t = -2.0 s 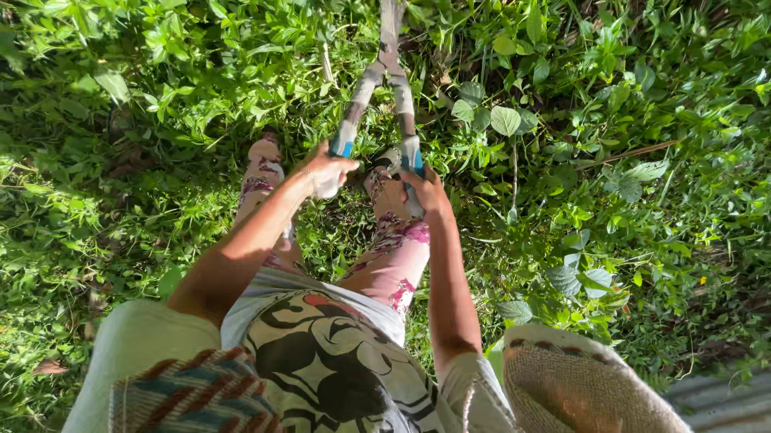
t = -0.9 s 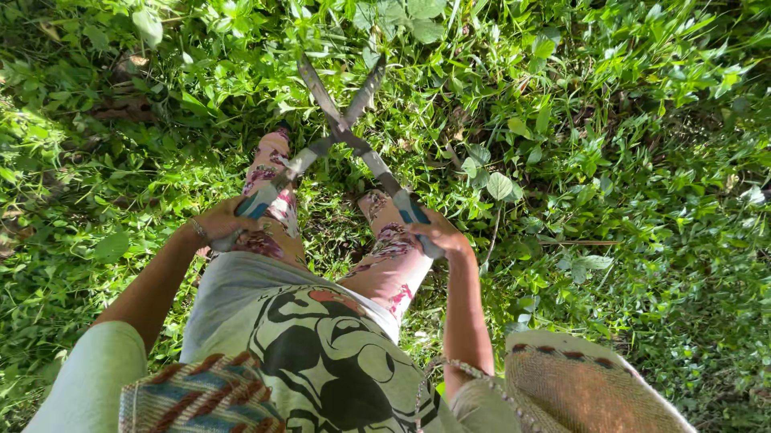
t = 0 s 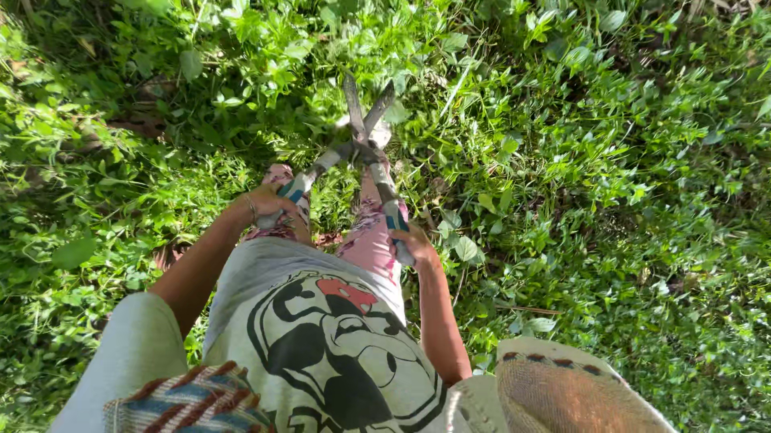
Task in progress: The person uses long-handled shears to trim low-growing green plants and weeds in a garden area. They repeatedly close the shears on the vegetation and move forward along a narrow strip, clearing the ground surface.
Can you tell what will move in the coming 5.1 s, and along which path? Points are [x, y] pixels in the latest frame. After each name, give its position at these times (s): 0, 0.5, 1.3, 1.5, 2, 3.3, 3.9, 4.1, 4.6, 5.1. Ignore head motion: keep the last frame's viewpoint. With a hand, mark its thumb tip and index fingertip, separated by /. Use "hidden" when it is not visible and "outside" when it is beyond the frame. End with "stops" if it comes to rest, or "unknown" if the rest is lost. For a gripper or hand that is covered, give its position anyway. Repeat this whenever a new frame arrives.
long-handled garden shears with blue-grey grips: [363, 141] [384, 115] [405, 103] [370, 124] [347, 101] [318, 123] [257, 67] [276, 116] [259, 51] [252, 22]
left hand: [294, 210]/[290, 200] [326, 198]/[320, 184] [347, 198]/[340, 185] [334, 222]/[327, 211] [291, 189]/[283, 172] [271, 235]/[267, 214] [258, 183]/[247, 168] [218, 226]/[219, 204] [259, 177]/[249, 162] [262, 132]/[243, 120]
right hand: [389, 231]/[391, 229] [429, 211]/[428, 203] [458, 195]/[459, 191] [445, 192]/[444, 189] [408, 178]/[406, 171] [390, 209]/[394, 201] [308, 165]/[313, 166] [360, 202]/[362, 194] [313, 154]/[317, 151] [288, 124]/[296, 124]

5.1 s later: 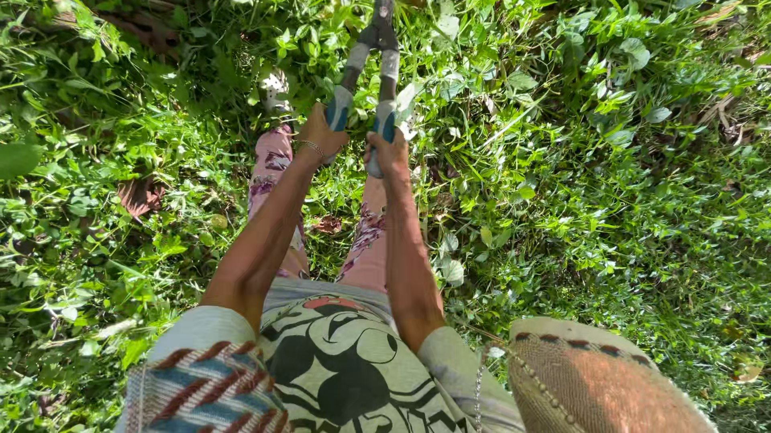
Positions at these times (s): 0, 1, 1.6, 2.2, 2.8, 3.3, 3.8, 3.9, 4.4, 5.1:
long-handled garden shears with blue-grey grips: [382, 24] [352, 56] [386, 44] [374, 122] [376, 157] [336, 90] [331, 106] [323, 104] [282, 136] [226, 56]
left hand: [340, 145]/[320, 120] [308, 166]/[293, 137] [295, 122]/[297, 98] [293, 229]/[292, 197] [279, 264]/[279, 228] [313, 177]/[300, 163] [296, 208]/[284, 195] [306, 199]/[290, 180] [228, 238]/[227, 221] [200, 163]/[192, 147]
right hand: [379, 153]/[384, 153] [361, 176]/[367, 164] [411, 150]/[413, 147] [424, 234]/[427, 222] [436, 275]/[438, 256] [348, 176]/[352, 173] [357, 207]/[361, 202] [337, 195]/[342, 190] [339, 228]/[343, 217] [288, 157]/[299, 141]

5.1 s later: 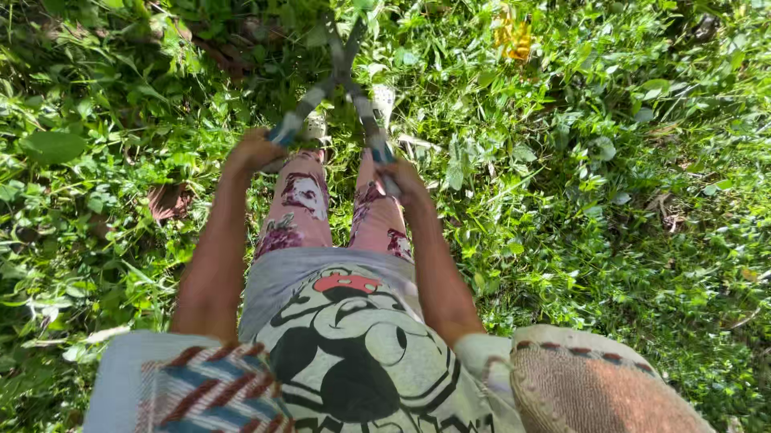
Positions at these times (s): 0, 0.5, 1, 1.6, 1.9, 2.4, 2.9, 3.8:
long-handled garden shears with blue-grey grips: [342, 71] [384, 66] [382, 72] [331, 42] [335, 72] [343, 74] [340, 53] [306, 28]
left hand: [295, 155]/[285, 140] [308, 160]/[304, 142] [338, 178]/[329, 161] [322, 157]/[313, 147] [274, 176]/[271, 157] [291, 180]/[290, 166] [332, 160]/[325, 153] [308, 116]/[305, 117]
right hand: [372, 163]/[377, 152] [451, 167]/[450, 160] [444, 162]/[442, 148] [394, 128]/[397, 117] [433, 125]/[427, 113] [436, 141]/[437, 123] [398, 138]/[402, 126] [345, 102]/[351, 92]

